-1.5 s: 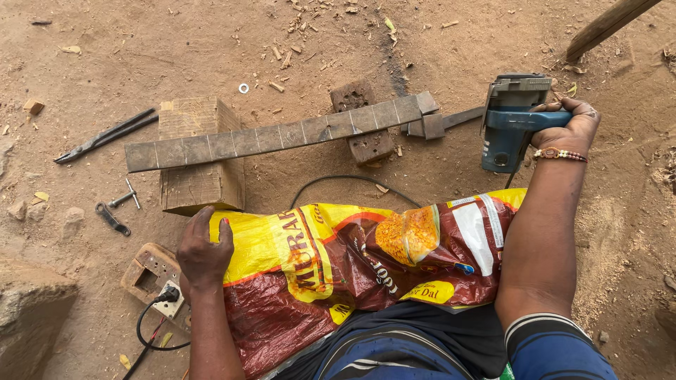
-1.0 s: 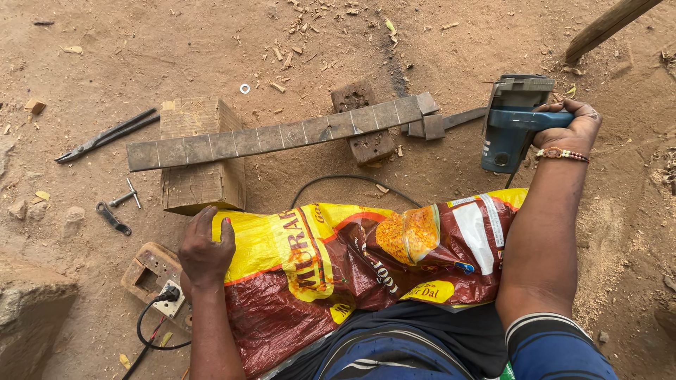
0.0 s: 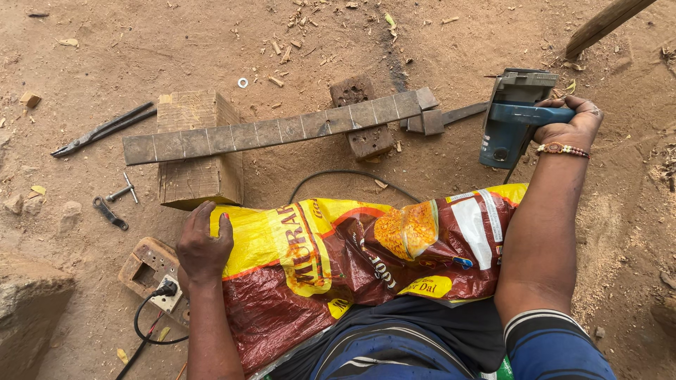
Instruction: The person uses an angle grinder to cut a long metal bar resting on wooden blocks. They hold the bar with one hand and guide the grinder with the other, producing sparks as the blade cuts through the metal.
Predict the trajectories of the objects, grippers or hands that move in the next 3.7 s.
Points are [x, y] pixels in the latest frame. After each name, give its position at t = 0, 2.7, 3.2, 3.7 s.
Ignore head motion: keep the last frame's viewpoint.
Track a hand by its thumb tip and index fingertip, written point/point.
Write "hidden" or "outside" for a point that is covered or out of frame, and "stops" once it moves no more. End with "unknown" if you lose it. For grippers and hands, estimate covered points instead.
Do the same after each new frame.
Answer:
long flat metal bar with chalk marks: [280, 131] [327, 123] [316, 125] [315, 125]
left hand: [221, 216]/[211, 204] [283, 119]/[285, 118] [284, 123]/[281, 115] [283, 132]/[285, 125]

